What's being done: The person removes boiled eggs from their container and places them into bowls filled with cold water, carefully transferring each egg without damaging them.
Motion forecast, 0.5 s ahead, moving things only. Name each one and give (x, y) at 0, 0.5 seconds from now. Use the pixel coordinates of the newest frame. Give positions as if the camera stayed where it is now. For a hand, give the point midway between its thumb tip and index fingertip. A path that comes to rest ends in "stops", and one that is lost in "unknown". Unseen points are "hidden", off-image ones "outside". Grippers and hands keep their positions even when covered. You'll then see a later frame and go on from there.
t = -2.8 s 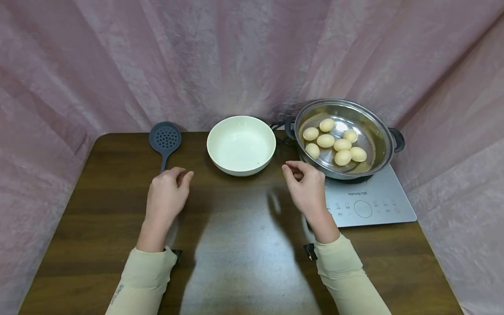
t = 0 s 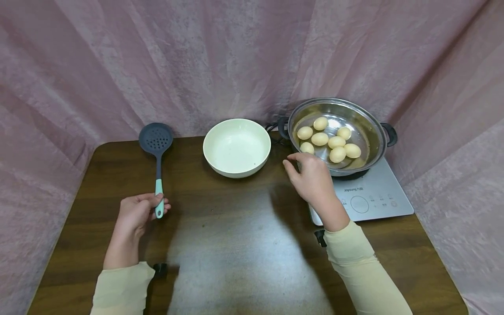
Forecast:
gray slotted spoon with mint handle: (158, 158) (138, 139)
left hand: (162, 194) (156, 186)
right hand: (284, 159) (314, 131)

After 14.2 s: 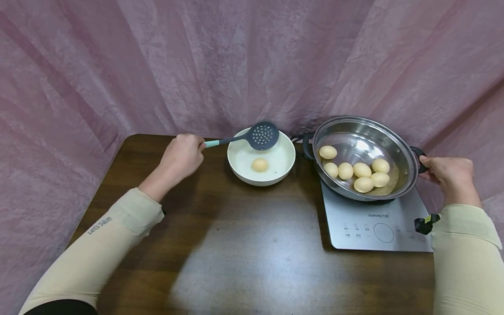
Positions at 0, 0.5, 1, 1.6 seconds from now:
gray slotted spoon with mint handle: (241, 137) (241, 137) (248, 130) (280, 115)
left hand: (201, 149) (201, 149) (206, 144) (233, 131)

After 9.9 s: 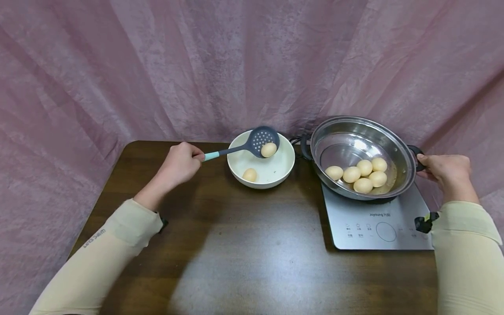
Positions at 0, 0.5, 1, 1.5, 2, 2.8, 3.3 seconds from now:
gray slotted spoon with mint handle: (241, 148) (238, 146) (237, 144) (237, 142) (237, 142) (256, 128) hidden
pale boiled egg: (269, 150) (264, 151) (263, 150) (263, 171) stops
left hand: (203, 158) (202, 155) (201, 153) (201, 152) (200, 151) (216, 147) unknown

